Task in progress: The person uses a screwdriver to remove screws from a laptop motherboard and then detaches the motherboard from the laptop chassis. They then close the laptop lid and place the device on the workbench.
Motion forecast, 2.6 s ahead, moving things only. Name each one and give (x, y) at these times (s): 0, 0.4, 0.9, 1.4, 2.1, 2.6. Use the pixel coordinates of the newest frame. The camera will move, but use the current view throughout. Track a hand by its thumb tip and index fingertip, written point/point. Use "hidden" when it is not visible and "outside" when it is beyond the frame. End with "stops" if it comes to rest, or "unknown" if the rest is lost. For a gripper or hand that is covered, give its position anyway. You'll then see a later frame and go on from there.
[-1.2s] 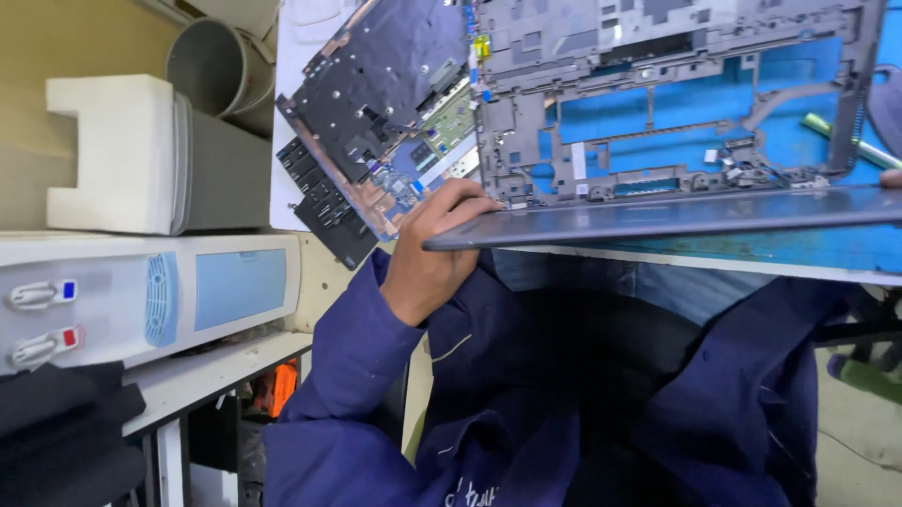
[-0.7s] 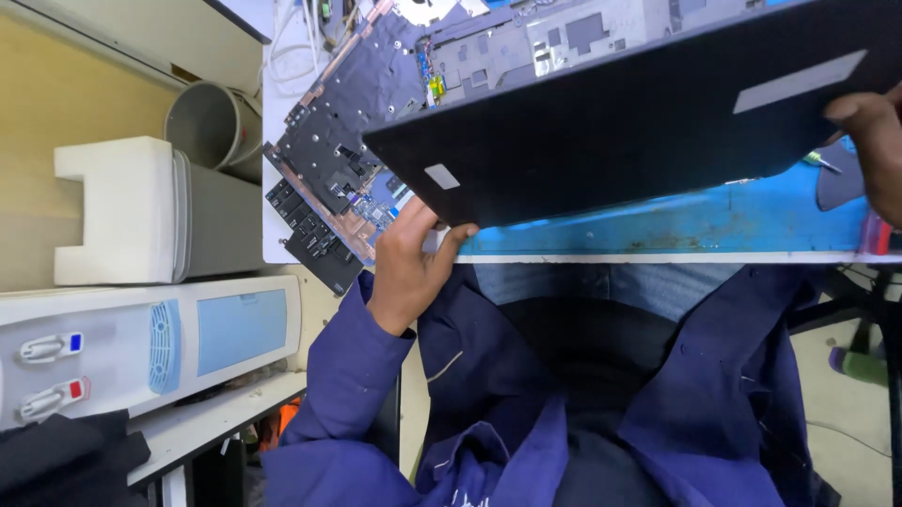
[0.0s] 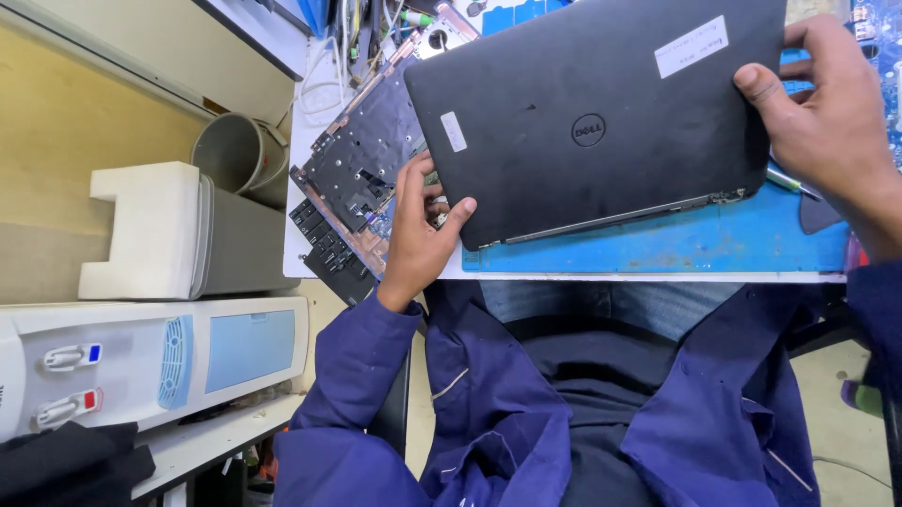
black Dell laptop: (595, 124) (590, 117) (591, 192) (415, 142) (375, 135) (354, 146)
left hand: (470, 198)/(450, 163) (469, 191)/(443, 146) (446, 256)/(407, 195) (303, 248)/(260, 206) (306, 213)/(273, 187) (289, 211)/(238, 168)
right hand: (741, 69)/(766, 51) (728, 72)/(744, 55) unknown

